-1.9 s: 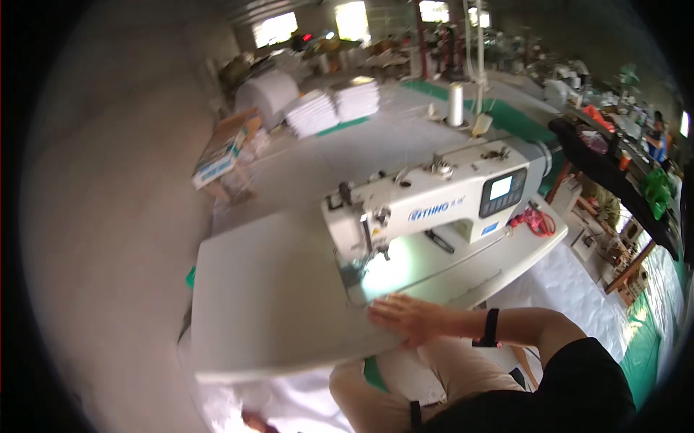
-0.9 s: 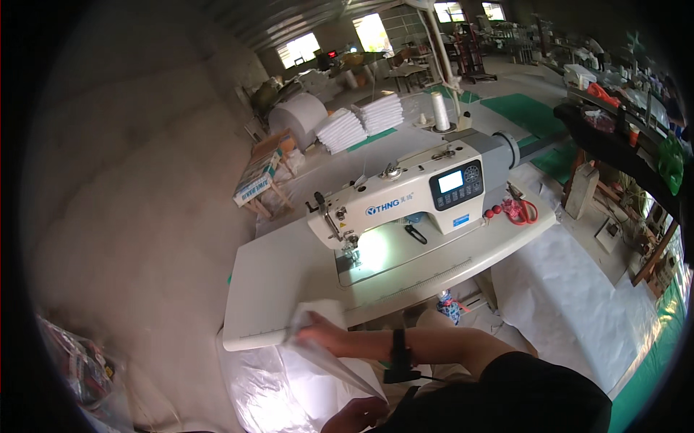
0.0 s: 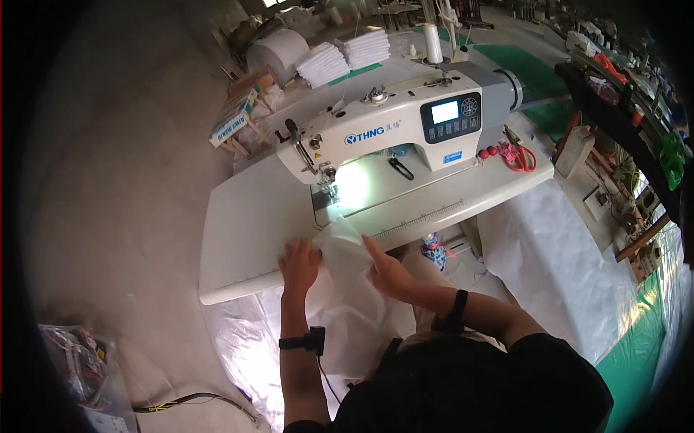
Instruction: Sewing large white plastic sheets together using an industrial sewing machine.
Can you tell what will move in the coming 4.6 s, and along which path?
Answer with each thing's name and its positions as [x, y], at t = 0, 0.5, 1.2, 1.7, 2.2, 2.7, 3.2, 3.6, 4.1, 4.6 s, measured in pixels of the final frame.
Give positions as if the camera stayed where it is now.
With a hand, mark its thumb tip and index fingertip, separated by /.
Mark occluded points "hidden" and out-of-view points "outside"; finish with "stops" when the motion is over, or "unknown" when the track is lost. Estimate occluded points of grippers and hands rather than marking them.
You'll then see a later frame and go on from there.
white woven plastic sheet: [349, 298] [356, 313] [350, 304] [304, 310] [366, 282] [373, 291] [367, 281] [384, 284] [332, 300] [326, 297]
left hand: [319, 256]/[306, 242] [347, 252]/[340, 257] [307, 283]/[312, 282] [98, 324]/[94, 325] [231, 212]/[218, 203] [311, 361]/[304, 362] [192, 340]/[191, 338] [276, 262]/[265, 246] [286, 271]/[265, 267] [282, 338]/[283, 333]
right hand: [374, 270]/[367, 239] [373, 290]/[356, 264] [372, 250]/[366, 248] [556, 174]/[548, 173] [576, 261]/[574, 268] [542, 264]/[534, 259] [578, 233]/[573, 233] [550, 186]/[552, 173] [300, 238]/[296, 215] [300, 247]/[286, 229]

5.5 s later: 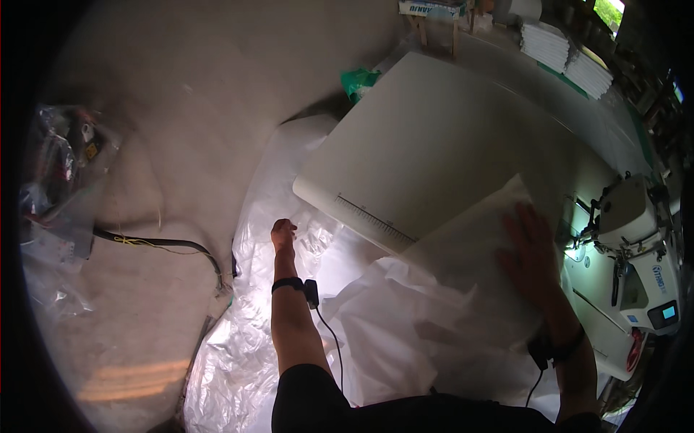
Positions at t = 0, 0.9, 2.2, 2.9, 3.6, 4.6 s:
white woven plastic sheet: [450, 314] [498, 392] [509, 362] [504, 369] [511, 387] [506, 381]
clear plastic film sheet: [271, 238] hidden [527, 404] hidden hidden hidden
left hand: [285, 223]/[288, 222] [493, 335]/[494, 326] [488, 269]/[490, 238] [514, 225]/[511, 198] [526, 269]/[531, 243] [550, 247]/[548, 222]
right hand: [501, 254]/[509, 217] [491, 269]/[439, 261] outside [534, 337]/[544, 325] [539, 354]/[548, 344] [542, 319]/[551, 313]

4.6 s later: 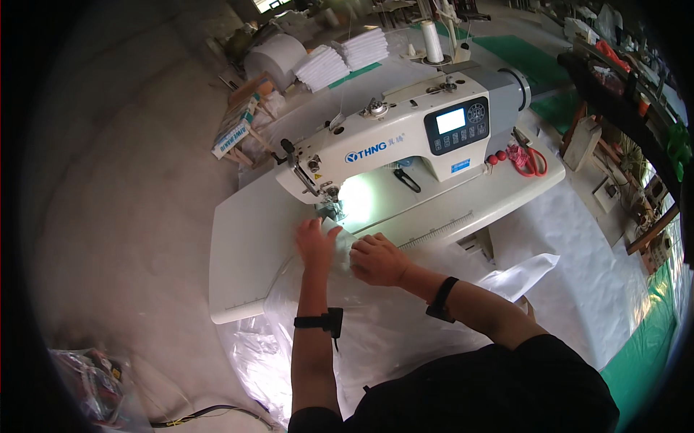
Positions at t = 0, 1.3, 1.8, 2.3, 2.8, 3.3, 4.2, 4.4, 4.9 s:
white woven plastic sheet: [390, 319] [378, 321] [387, 309] [386, 318] [388, 320] [386, 321] [375, 315] stops
clear plastic film sheet: [374, 319] [367, 321] [375, 314] [375, 318] [377, 320] [370, 322] [360, 316] stops
left hand: [336, 226]/[319, 218] [317, 229]/[308, 229] [335, 227]/[334, 232] [337, 222]/[340, 224] [344, 220]/[343, 221] [345, 232]/[347, 221] [324, 232]/[329, 225] [327, 240]/[326, 231] [306, 266]/[295, 252]
right hand: [358, 267]/[360, 258] [352, 265]/[354, 246] [353, 239]/[357, 226] [362, 247]/[351, 227] [362, 247]/[357, 231] [356, 249]/[356, 242] [354, 237]/[355, 231] [369, 246]/[370, 244] [371, 272]/[379, 259]

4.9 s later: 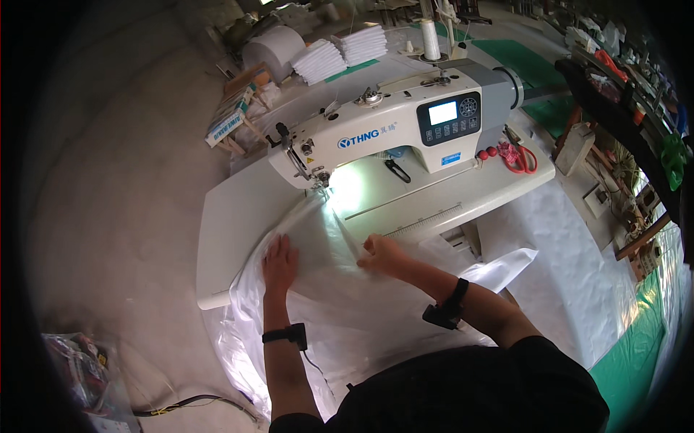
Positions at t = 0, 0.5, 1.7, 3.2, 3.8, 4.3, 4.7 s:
white woven plastic sheet: [358, 303] [353, 306] [329, 286] [246, 283] [264, 274] [272, 285] [275, 282]
clear plastic film sheet: [342, 303] [337, 307] [309, 282] [216, 283] [237, 275] [247, 286] [249, 282]
left hand: [294, 252]/[284, 237] [292, 249]/[283, 235] [281, 318]/[275, 309] [128, 249]/[128, 242] [297, 300]/[283, 287] [334, 318]/[325, 315] [293, 314]/[283, 317]
right hand: [358, 258]/[367, 247] [357, 243]/[360, 233] [406, 283]/[411, 278] [332, 328]/[338, 334] [342, 361]/[322, 349] [335, 298]/[338, 300] [346, 292]/[343, 298]

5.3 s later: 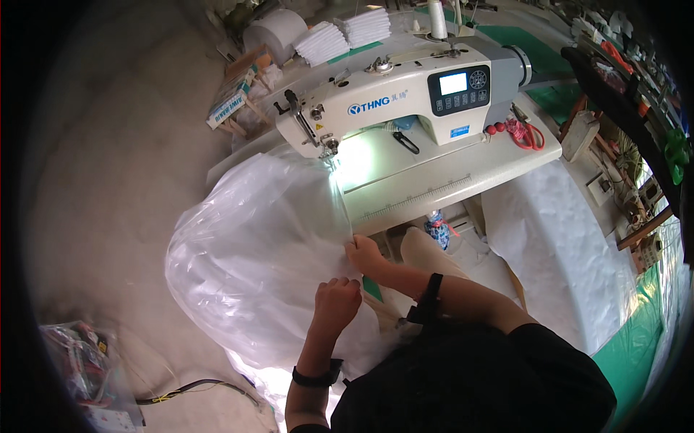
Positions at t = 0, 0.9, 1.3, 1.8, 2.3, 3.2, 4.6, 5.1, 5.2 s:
white woven plastic sheet: [276, 254] [282, 241] [278, 245] [278, 208] [280, 250] [274, 261] [280, 241] [281, 231] [280, 229]
clear plastic film sheet: [255, 254] [251, 237] [247, 243] [248, 202] [248, 244] [247, 262] [253, 239] [250, 226] [250, 219]
left hand: [355, 291]/[352, 291] [278, 255]/[267, 244] [279, 229]/[266, 219] [282, 229]/[269, 218] [270, 223]/[258, 209] [197, 320]/[187, 320] [342, 282]/[335, 281] [275, 246]/[260, 235] [275, 240]/[260, 229]
right hand: [346, 244]/[351, 244] [348, 212]/[346, 193] [345, 204]/[346, 193] [343, 287]/[352, 279] [357, 302]/[360, 300] [351, 283]/[353, 284] [354, 252]/[358, 234] [353, 227]/[350, 199] [351, 220]/[348, 193]

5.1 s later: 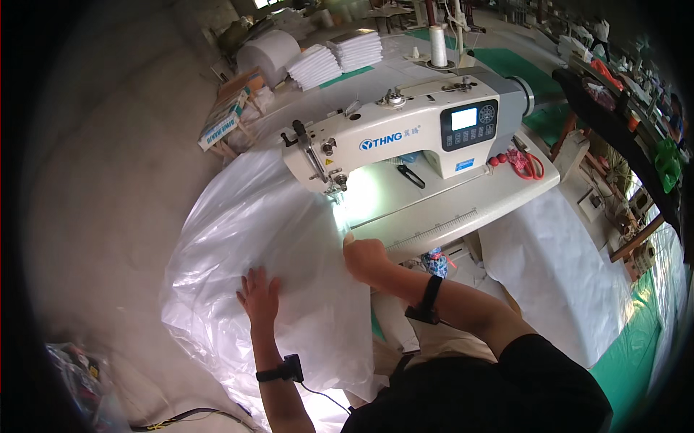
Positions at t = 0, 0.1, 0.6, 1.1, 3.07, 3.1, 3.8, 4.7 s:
white woven plastic sheet: [282, 265] [282, 264] [288, 259] [287, 277] [296, 295] [296, 292] [282, 257] [275, 241]
clear plastic film sheet: [249, 260] [250, 253] [250, 248] [252, 272] [262, 302] [262, 299] [255, 257] [238, 241]
left hand: [276, 280]/[259, 268] [275, 274]/[259, 262] [263, 243]/[249, 235] [256, 322]/[234, 316] [401, 348]/[396, 347] [404, 349]/[400, 349] [260, 288]/[248, 275] [263, 243]/[252, 229]
right hand: [357, 261]/[353, 233] [355, 254]/[351, 227] [356, 268]/[359, 258] [384, 344]/[378, 341] [382, 301]/[375, 302] [383, 301]/[377, 297] [368, 298]/[364, 266] [358, 244]/[359, 231]

